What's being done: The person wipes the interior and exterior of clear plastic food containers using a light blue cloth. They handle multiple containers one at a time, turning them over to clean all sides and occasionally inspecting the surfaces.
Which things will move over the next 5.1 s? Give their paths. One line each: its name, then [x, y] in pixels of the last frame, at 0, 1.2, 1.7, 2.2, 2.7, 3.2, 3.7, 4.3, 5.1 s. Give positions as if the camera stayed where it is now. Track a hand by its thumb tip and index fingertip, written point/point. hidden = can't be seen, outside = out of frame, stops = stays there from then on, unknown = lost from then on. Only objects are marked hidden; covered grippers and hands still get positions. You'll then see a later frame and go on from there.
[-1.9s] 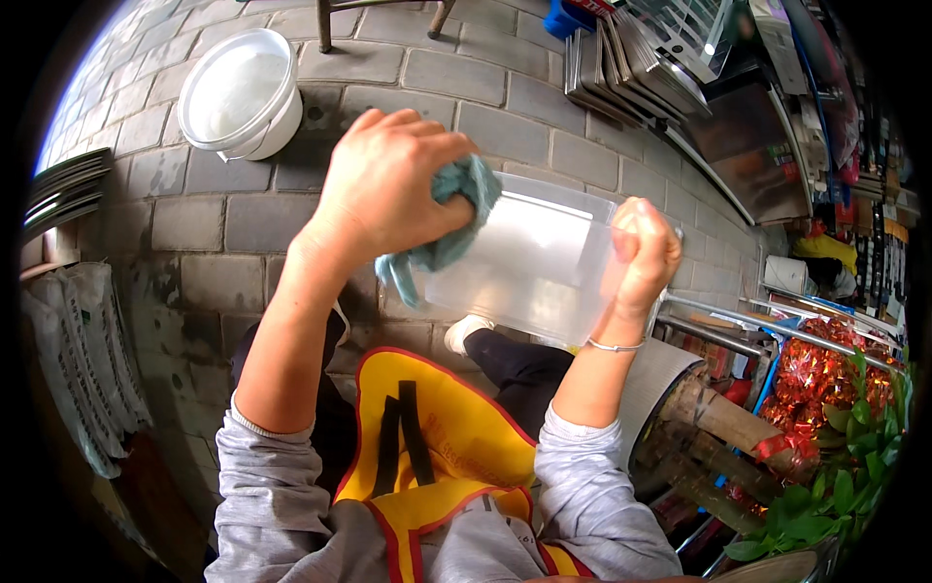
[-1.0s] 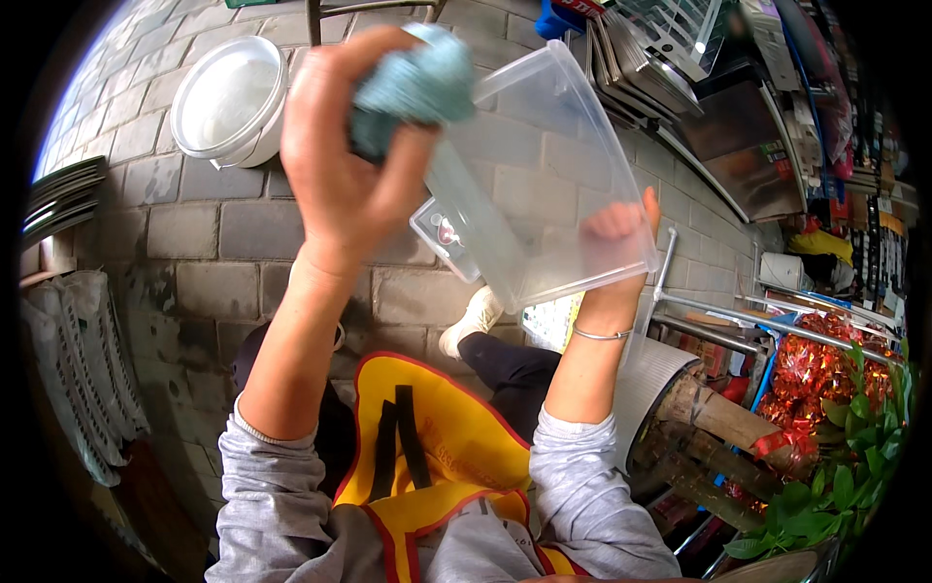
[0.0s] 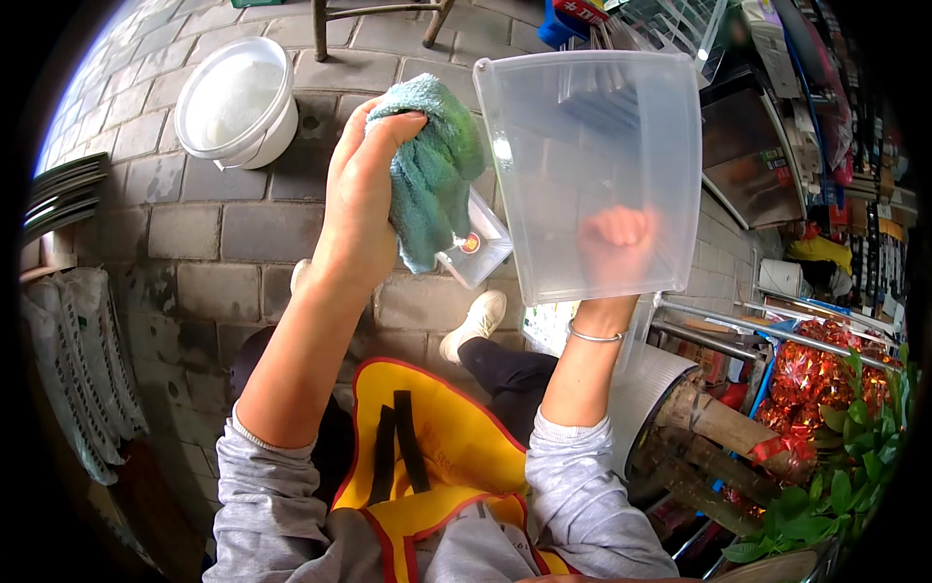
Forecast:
light blue cloth: [430, 168] [404, 172] [409, 94] [375, 143] [444, 151] [453, 143] [440, 151] [485, 212] [498, 168]
clear plastic container with yellow-green label: [590, 175] [559, 169] [540, 205] [568, 202] [595, 228] [585, 190] [615, 184] [611, 123] [537, 146]
left hand: [410, 112]/[421, 100] [381, 117]/[404, 116] [440, 163]/[459, 115] [320, 83]/[364, 73] [403, 96]/[447, 67] [464, 202]/[478, 146] [425, 134]/[427, 83] [535, 228]/[554, 196] [488, 149]/[495, 132]
right hand: [649, 207]/[640, 244] [694, 239]/[669, 263] [674, 235]/[659, 259] [689, 244]/[672, 267] [679, 228]/[657, 256] [673, 225]/[657, 253] [647, 202]/[631, 233] [623, 192]/[623, 206] [629, 195]/[612, 211]

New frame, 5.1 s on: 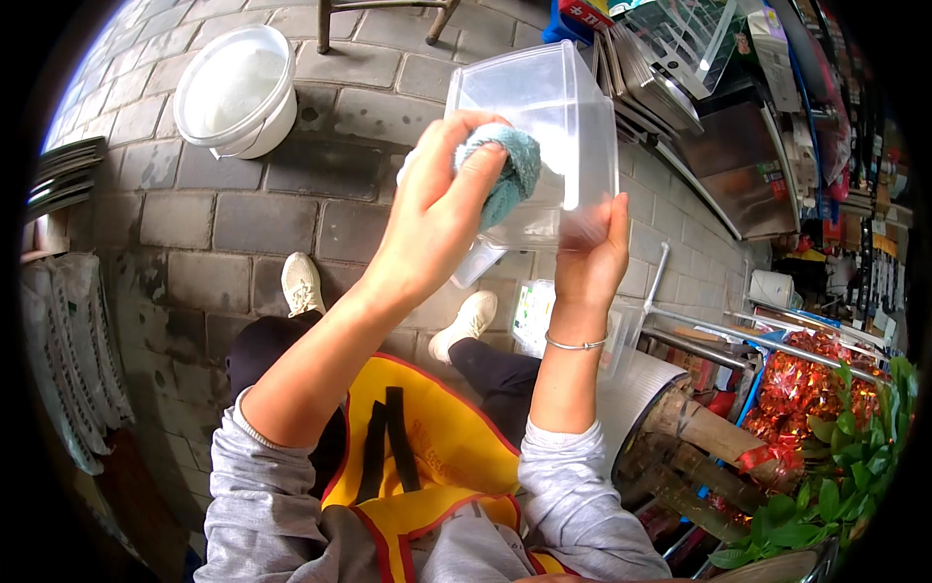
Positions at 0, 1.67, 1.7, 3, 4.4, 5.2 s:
light blue cloth: [498, 168] [466, 192] [469, 184] [492, 198] [312, 505] [350, 455]
clear plastic container with yellow-green label: [536, 149] [573, 329] [576, 331] [586, 332] stops
left hand: [489, 149]/[496, 132] [470, 167]/[483, 133] [466, 161]/[477, 125] [495, 190]/[503, 157] [280, 510]/[295, 491] [345, 426]/[363, 386]
right hand: [625, 201]/[608, 216] [599, 329]/[606, 320] [584, 316]/[588, 309] [453, 275]/[459, 273] [476, 433]/[474, 434] outside

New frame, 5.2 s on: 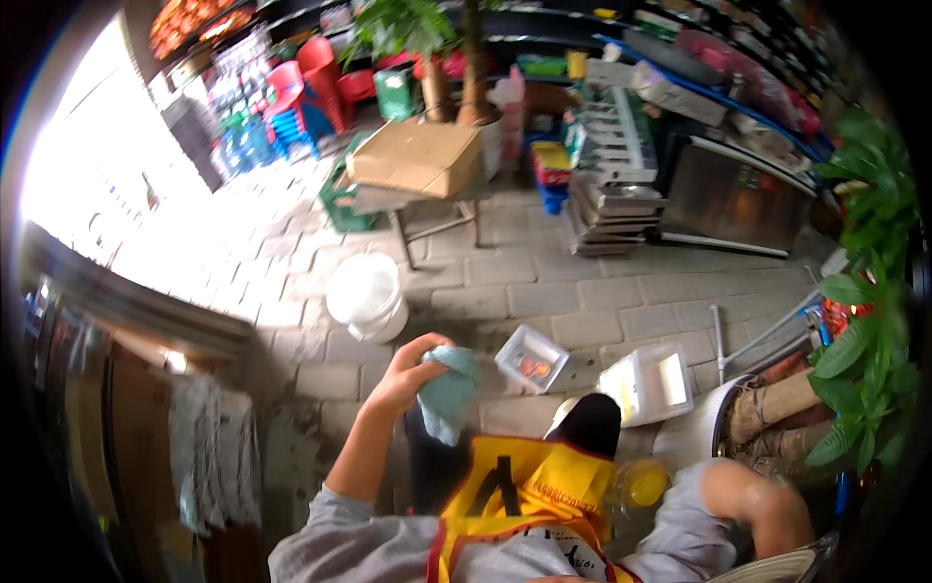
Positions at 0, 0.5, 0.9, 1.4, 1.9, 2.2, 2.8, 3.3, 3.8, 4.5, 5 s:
light blue cloth: [450, 391] [489, 312] [500, 303] [509, 284] [486, 289] [485, 278] [464, 289] [456, 276] [446, 277] stops
clear plastic container with orange label: [532, 359] [532, 359] [532, 359] [532, 359] [540, 372] [554, 365] [539, 374] [546, 367] [537, 357] [524, 316] [532, 285]
left hand: [447, 365]/[454, 349] [480, 297]/[486, 291] [501, 304]/[502, 299] [514, 285]/[507, 277] [465, 271]/[482, 269] [465, 269]/[478, 267] [449, 276]/[463, 275] [434, 267]/[448, 264] [425, 266]/[438, 266] stops
right hand: [727, 491]/[695, 504] [504, 299]/[505, 307] [500, 327]/[510, 325] [522, 299]/[527, 292] [548, 368]/[567, 362] [562, 388]/[577, 386] [554, 392]/[561, 389] [571, 380]/[570, 374] [556, 352]/[557, 348] [521, 347]/[507, 352] [547, 317]/[546, 316]

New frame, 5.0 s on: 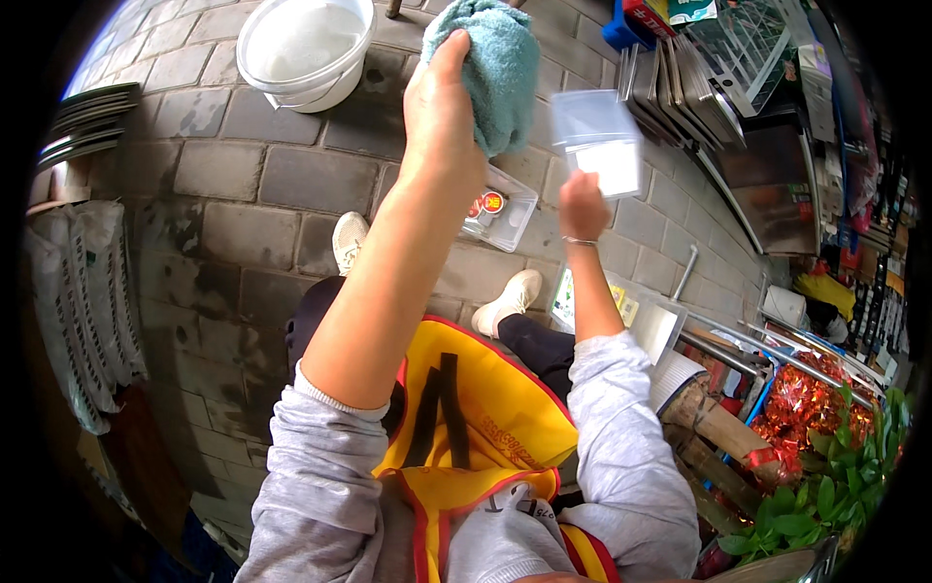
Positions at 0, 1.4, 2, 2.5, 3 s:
light blue cloth: [492, 73] [487, 114] [531, 117] [584, 113] [590, 129]
clear plastic container with orange label: [596, 143] [577, 146] [560, 162] [559, 93] [599, 105]
left hand: [465, 31]/[485, 36] [576, 121]/[566, 81] [572, 138]/[545, 93] [498, 54]/[579, 87] [565, 173]/[580, 133]
right hand: [576, 183]/[576, 182] [620, 214]/[646, 239] [617, 224]/[646, 248] [547, 201]/[583, 223] [686, 198]/[686, 195]

